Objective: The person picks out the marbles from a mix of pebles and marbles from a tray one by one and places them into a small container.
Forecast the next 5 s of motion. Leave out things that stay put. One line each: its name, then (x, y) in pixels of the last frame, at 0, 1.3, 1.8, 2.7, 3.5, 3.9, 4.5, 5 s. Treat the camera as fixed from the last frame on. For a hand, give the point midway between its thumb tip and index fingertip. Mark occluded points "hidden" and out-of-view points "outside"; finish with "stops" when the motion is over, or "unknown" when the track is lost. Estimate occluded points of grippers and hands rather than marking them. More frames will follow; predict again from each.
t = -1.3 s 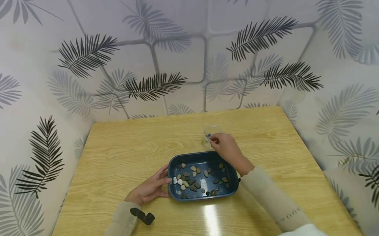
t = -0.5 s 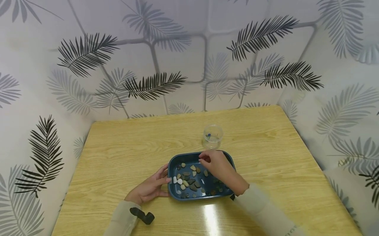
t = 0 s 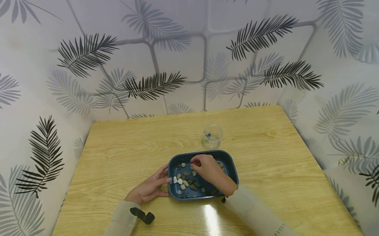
right hand: (191, 160) (181, 163) (180, 164) (177, 166) (176, 167) (176, 168) (175, 166) (178, 164)

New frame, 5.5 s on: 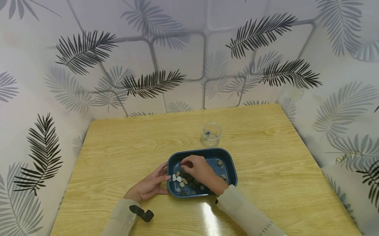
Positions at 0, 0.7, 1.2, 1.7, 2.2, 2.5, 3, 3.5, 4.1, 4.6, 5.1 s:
red-orange marble: (182, 165) (203, 157) (219, 144) (221, 133) (216, 127) (214, 127) (212, 133) stops
right hand: (183, 161) (202, 154) (216, 143) (219, 133) (214, 127) (213, 127) (214, 125) (227, 121) (241, 133) (233, 150) (227, 158)

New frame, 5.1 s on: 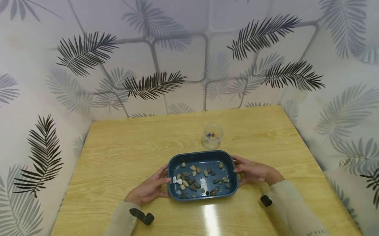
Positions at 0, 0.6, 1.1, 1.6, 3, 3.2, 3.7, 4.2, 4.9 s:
left hand: (173, 167) (173, 167) (173, 167) (173, 166) (212, 179) (215, 180) (220, 182) stops

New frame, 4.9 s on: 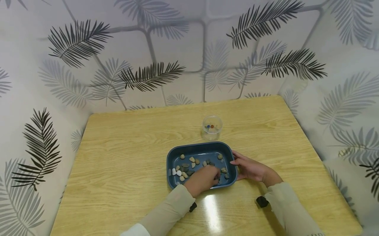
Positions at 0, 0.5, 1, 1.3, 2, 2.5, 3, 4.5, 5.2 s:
clear greenish glass marble: hidden (218, 175) (216, 165) (215, 148) (212, 122) (211, 126) hidden hidden hidden
left hand: (218, 175) (219, 171) (215, 161) (215, 147) (212, 123) (211, 126) (210, 127) (209, 143) (217, 162)

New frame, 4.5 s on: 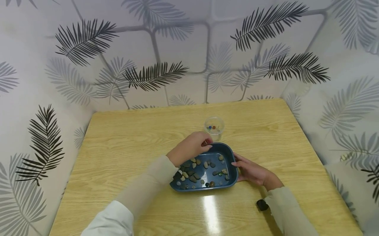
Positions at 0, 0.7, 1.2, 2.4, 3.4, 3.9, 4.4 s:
teal glass marble: (220, 174) (220, 174) hidden hidden (223, 161) (216, 154) (212, 145)
left hand: (211, 143) (219, 163) (220, 170) (221, 172) (222, 159) (216, 152) (212, 145)

